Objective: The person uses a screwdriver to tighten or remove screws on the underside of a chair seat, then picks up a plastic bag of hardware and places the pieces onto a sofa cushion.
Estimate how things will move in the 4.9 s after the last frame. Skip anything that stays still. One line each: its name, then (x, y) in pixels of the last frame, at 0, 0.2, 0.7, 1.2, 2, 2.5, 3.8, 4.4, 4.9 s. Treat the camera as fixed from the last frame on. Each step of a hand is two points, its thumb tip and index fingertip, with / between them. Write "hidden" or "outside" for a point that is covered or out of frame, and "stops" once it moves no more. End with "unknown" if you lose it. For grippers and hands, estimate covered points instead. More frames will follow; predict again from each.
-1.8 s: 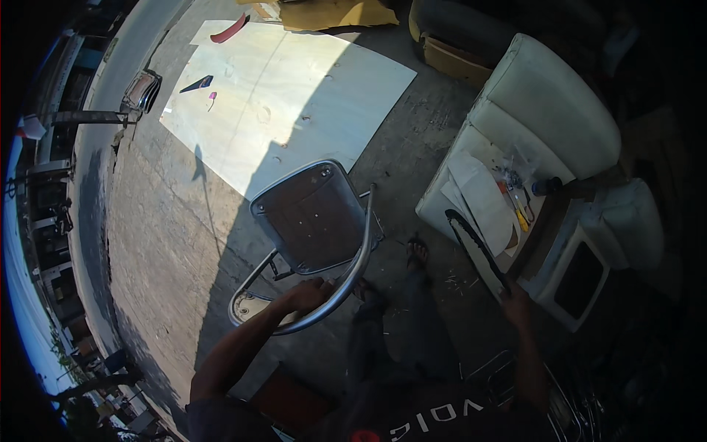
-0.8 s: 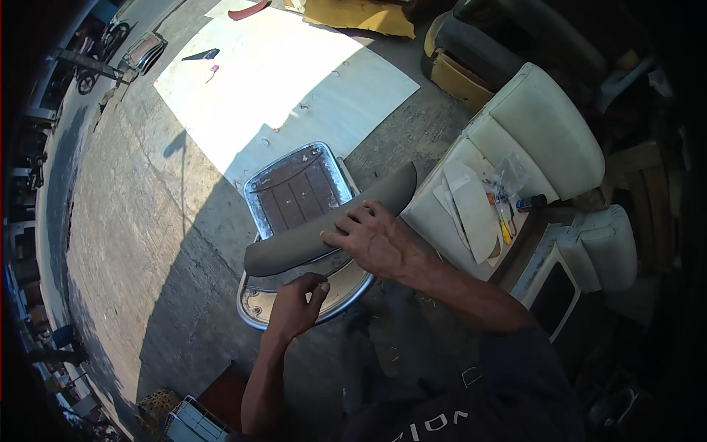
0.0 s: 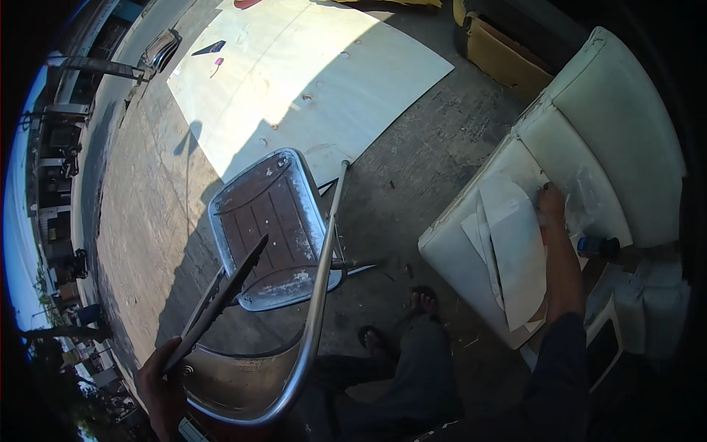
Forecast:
metal folding chair: (276, 260) (276, 260) (276, 260) (276, 260) (249, 258) (246, 263) (243, 268) stops
dark backrest pad: (219, 301) (211, 295) (223, 328) (223, 346) (236, 349) stops
left hand: (177, 367)/(175, 344) (172, 364)/(165, 339) (194, 375)/(185, 354) (207, 377)/(195, 351) (253, 394)/(238, 350) (253, 402)/(236, 355) (255, 394)/(234, 350) (258, 393)/(234, 349) (256, 393)/(233, 344)
right hand: (539, 188)/(545, 187) (545, 187)/(547, 185) (440, 240)/(431, 224) (316, 317)/(299, 277) (305, 327)/(286, 281) (300, 329)/(283, 282) (295, 330)/(276, 292) (302, 337)/(294, 301) (307, 347)/(299, 331)

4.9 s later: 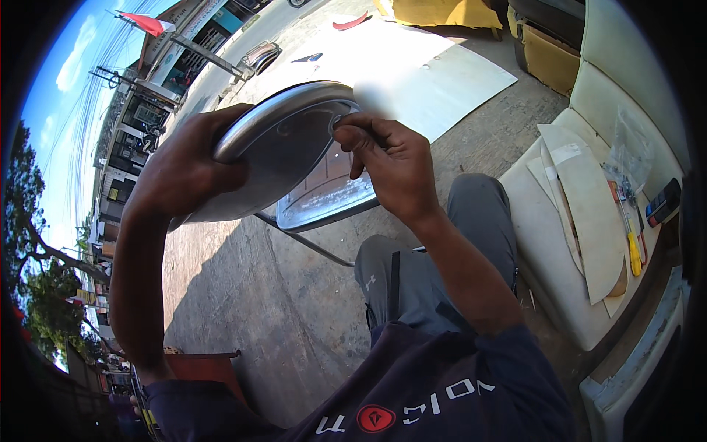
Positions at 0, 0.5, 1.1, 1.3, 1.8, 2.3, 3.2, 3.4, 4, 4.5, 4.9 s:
metal folding chair: (293, 166) (288, 170) (291, 166) (287, 166) (291, 165) (293, 164) (268, 177) (271, 169) (298, 154) (335, 146) (336, 144)
dark backrest pad: (265, 97) (264, 98) (262, 103) (259, 105) (259, 101) (262, 99) (261, 99) (267, 95) (291, 65) (319, 55) (302, 77)
left hand: (240, 181)/(257, 121) (237, 180)/(253, 127) (236, 187)/(258, 126) (233, 189)/(257, 125) (238, 185)/(245, 129) (240, 187)/(244, 139) (231, 179)/(238, 123) (229, 170)/(236, 116) (269, 128)/(269, 89) (298, 137)/(298, 92) (310, 161)/(305, 120)
right hand: (338, 135)/(336, 131) (326, 146)/(321, 132) (348, 143)/(342, 139) (355, 134)/(345, 131) (361, 131)/(347, 126) (349, 143)/(353, 140) (299, 151)/(300, 126) (301, 154)/(305, 127) (332, 115)/(342, 94) (395, 94)/(412, 113) (625, 252)/(637, 242)

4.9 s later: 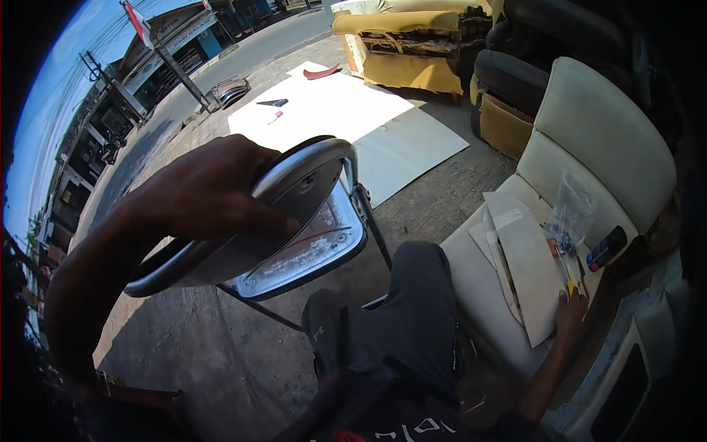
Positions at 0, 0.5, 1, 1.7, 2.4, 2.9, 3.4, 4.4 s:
metal folding chair: (304, 215) (311, 213) (297, 229) (293, 233) (286, 233) stops
dark backrest pad: (285, 152) (293, 147) (300, 144) (307, 144) stops
yellow-handled screwdriver: (571, 285) (546, 257) (421, 258) (417, 258) (421, 248) (420, 248) stops
left hand: (285, 234)/(280, 190) (293, 226)/(289, 182) (293, 219)/(289, 184) (289, 221)/(288, 184) (289, 218)/(291, 183) (289, 218)/(290, 182) (284, 218)/(288, 181) (280, 222)/(287, 184)
right hand: (567, 297)/(580, 287) (548, 280)/(559, 263) (442, 295)/(455, 268) (431, 295)/(459, 248) (438, 270)/(452, 240) (434, 274)/(438, 255) (435, 264)/(441, 230) (434, 278)/(426, 250)

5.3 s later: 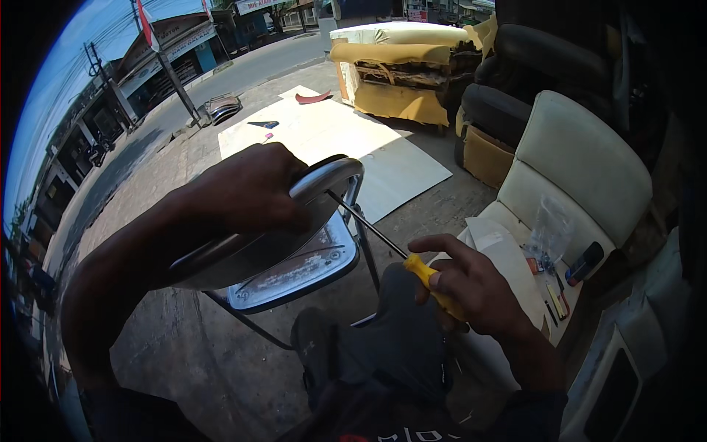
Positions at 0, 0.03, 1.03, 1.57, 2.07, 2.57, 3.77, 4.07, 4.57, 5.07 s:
metal folding chair: (293, 243) (292, 242) (306, 226) (280, 247) (296, 225) (269, 237) (323, 225) (336, 229) (279, 211) (263, 220)
dark backrest pad: (320, 162) (320, 161) (247, 192) (236, 218) (257, 169) (167, 103) hidden hidden (249, 126) (249, 143)
yellow-handled screwdriver: (413, 262) (413, 262) (522, 215) (519, 215) (522, 219) hidden (366, 247) (384, 238) (359, 198) (355, 208)
left hand: (299, 223)/(301, 193) (299, 222)/(301, 193) (343, 371)/(351, 355) (269, 267)/(291, 261) (286, 236)/(291, 234) (91, 292)/(104, 264) (275, 287)/(263, 255) (285, 221)/(283, 175) (286, 222)/(281, 181) (283, 227)/(295, 189)
right hand: (432, 290)/(418, 262) (434, 288)/(419, 262) (521, 217)/(523, 219) stops

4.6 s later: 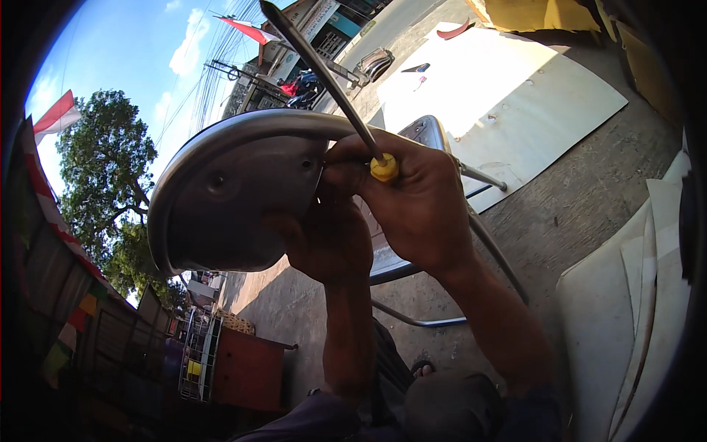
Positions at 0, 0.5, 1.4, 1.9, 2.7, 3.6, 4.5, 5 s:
metal folding chair: (282, 199) (294, 204) (359, 202) (370, 200) (378, 199) stops
dark backrest pad: (204, 130) (192, 155) (233, 185) (252, 191) (259, 185) (266, 173) (270, 170) (271, 167)
yellow-handled screwdriver: (380, 161) (365, 182) (412, 173) (410, 181) (400, 172) (492, 310) (487, 255) (503, 262)
left hand: (259, 220)/(288, 159) (285, 219)/(314, 161) (370, 175)/(376, 162) (394, 182)/(390, 159) (398, 179)/(397, 154) (409, 145)/(405, 135) (414, 142)/(393, 134) (407, 142)/(400, 138)
right hand: (338, 174)/(334, 159) (349, 177)/(328, 152) (378, 156)/(376, 143) (376, 158)/(379, 143) (371, 161)/(382, 146) (495, 324)/(492, 260) (502, 276)/(480, 227) (498, 261)/(508, 225)

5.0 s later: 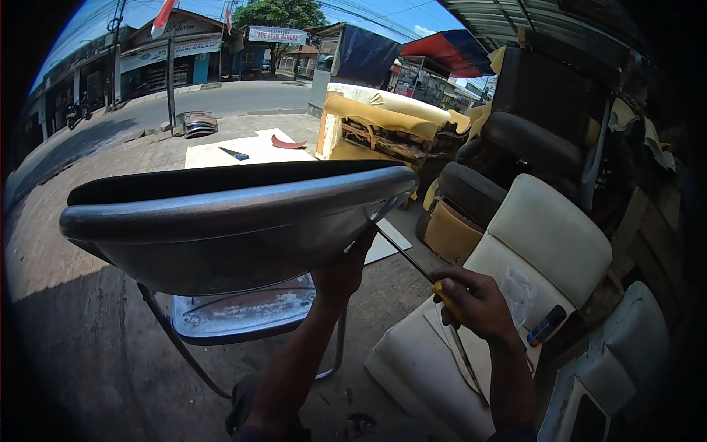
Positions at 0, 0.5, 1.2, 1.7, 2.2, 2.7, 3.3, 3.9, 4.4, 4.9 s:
yellow-handled screwdriver: (437, 287) (457, 267) (460, 271) (446, 284) (449, 279) (446, 285) (453, 276) (448, 281) (451, 272) (446, 279)
left hand: (377, 232)/(357, 226) (385, 230)/(361, 218) (386, 230)/(367, 221) stops
right hand: (446, 282)/(432, 277) (459, 271)/(458, 252) (455, 285)/(464, 271) (443, 301)/(454, 291) (450, 292)/(456, 263) (448, 300)/(455, 291) (453, 295)/(464, 270) (451, 299)/(452, 296) (455, 288)/(462, 268) (452, 292)/(449, 282)

